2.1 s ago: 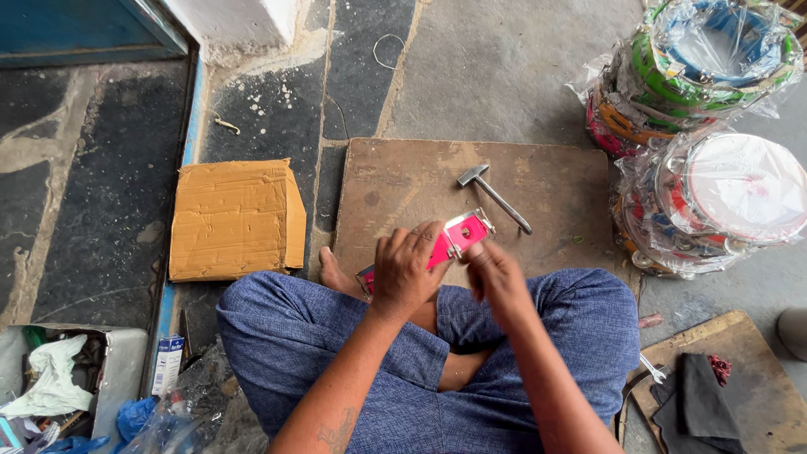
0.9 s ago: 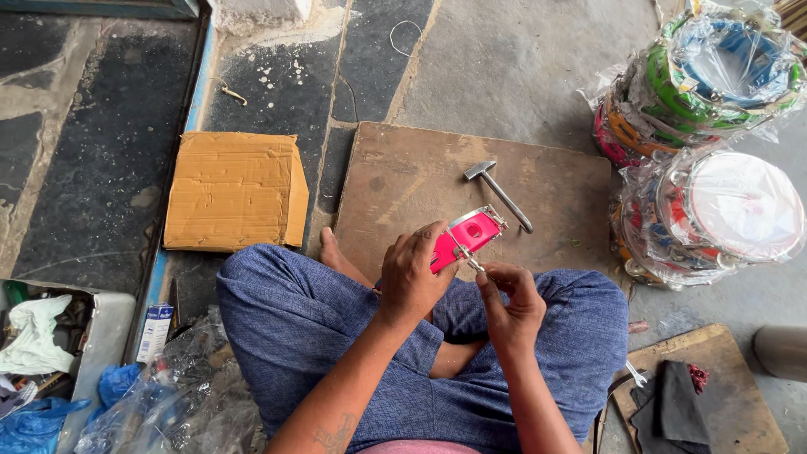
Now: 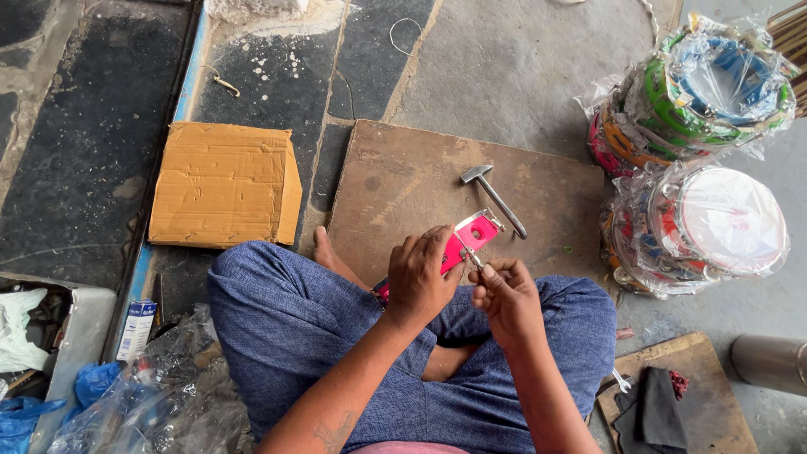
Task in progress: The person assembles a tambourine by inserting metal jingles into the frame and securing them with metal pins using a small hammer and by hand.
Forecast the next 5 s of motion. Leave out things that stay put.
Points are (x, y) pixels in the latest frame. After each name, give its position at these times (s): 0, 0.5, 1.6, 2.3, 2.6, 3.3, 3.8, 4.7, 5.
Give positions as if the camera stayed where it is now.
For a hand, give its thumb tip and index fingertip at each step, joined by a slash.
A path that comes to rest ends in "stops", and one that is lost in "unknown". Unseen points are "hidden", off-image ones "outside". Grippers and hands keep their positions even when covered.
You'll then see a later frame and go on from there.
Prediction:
pink tambourine: (448, 253) (450, 259) (452, 260) (481, 334) (481, 340) (476, 336) stops
small metal tuning key: (478, 264) (484, 272) (481, 270) (515, 410) (514, 402) (510, 389) (515, 393) (515, 393) (510, 385)
left hand: (464, 265)/(449, 223) (466, 269)/(455, 227) (466, 270)/(456, 229) (492, 380)/(478, 334) (494, 384)/(476, 336) (491, 377)/(469, 331) (490, 374)/(470, 329) (490, 367)/(470, 324) (487, 366)/(465, 323)
right hand: (489, 268)/(487, 266) (496, 269)/(479, 288) (478, 279)/(487, 277) (531, 393)/(514, 421) (506, 421)/(530, 389) (499, 408)/(520, 375) (521, 397)/(514, 393) (530, 378)/(516, 407) (503, 398)/(519, 361)

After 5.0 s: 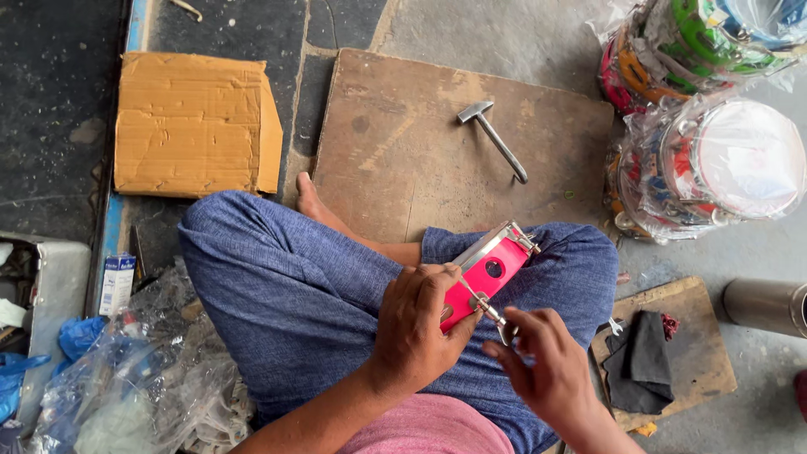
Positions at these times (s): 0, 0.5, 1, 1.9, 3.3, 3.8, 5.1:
pink tambourine: (470, 277) (471, 276) (468, 280) (473, 271) (469, 279) (471, 301) (472, 298)
small metal tuning key: (503, 329) (498, 313) (507, 337) (500, 301) (498, 318) (548, 355) (524, 373)
left hand: (479, 312)/(458, 269) (480, 306)/(458, 266) (487, 320)/(464, 276) (482, 299)/(460, 257) (478, 314)/(456, 275) (484, 365)/(478, 324) (488, 380)/(477, 294)
right hand: (494, 342)/(514, 305) (494, 334)/(511, 307) (519, 330)/(500, 338) (509, 309)/(512, 321) (511, 326)/(507, 336) (537, 359)/(522, 340) (497, 359)/(484, 357)

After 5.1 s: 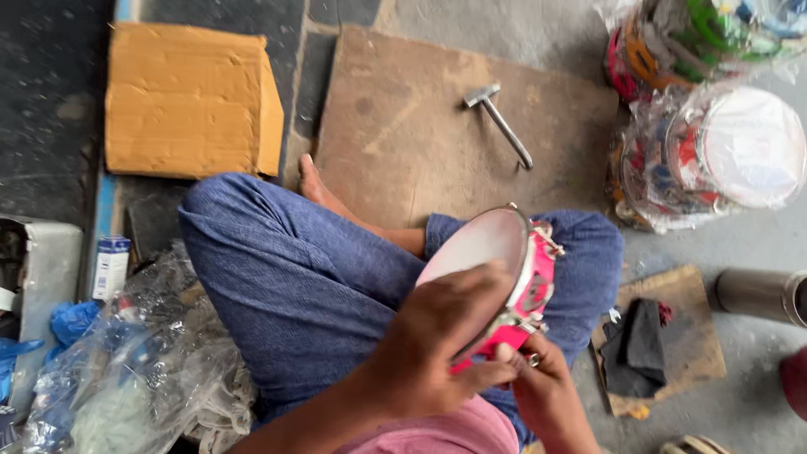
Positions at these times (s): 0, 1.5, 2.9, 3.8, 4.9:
pink tambourine: (485, 288) (458, 262) (497, 272) (503, 271) (505, 268)
small metal tuning key: (533, 361) hidden (550, 324) (530, 312) (530, 311)
left hand: (508, 375)/(497, 286) (456, 286)/(441, 225) (500, 343)/(480, 267) (499, 335)/(490, 268) (498, 328)/(491, 260)
right hand: (506, 346)/(493, 344) (483, 278)/(489, 272) (554, 337)/(559, 320) (537, 327)/(547, 318) (547, 316)/(517, 320)

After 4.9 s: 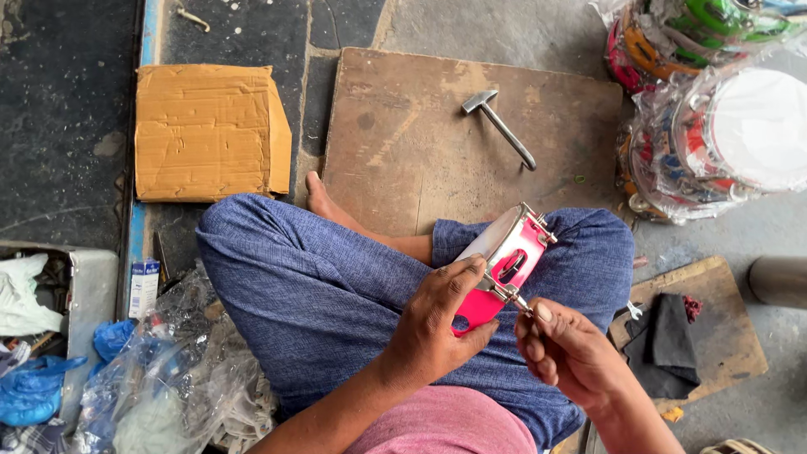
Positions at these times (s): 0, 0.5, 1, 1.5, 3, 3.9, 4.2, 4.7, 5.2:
pink tambourine: (496, 269) (494, 271) (495, 271) (496, 268) (509, 269) (492, 271) (491, 269) (503, 284) (502, 297)
left hand: (495, 328)/(480, 261) (494, 328)/(479, 262) (497, 327)/(478, 259) (495, 325)/(480, 258) (500, 287)/(497, 265) (484, 246)/(486, 236) (487, 258)/(482, 238) (522, 314)/(514, 289) (536, 383)/(538, 329)
right hand: (543, 314)/(518, 322) (550, 304)/(530, 314) (562, 301)/(523, 313) (522, 318)/(540, 305) (523, 319)/(523, 289) (521, 273)/(524, 256) (521, 277)/(525, 250) (563, 307)/(563, 296) (587, 347)/(593, 342)

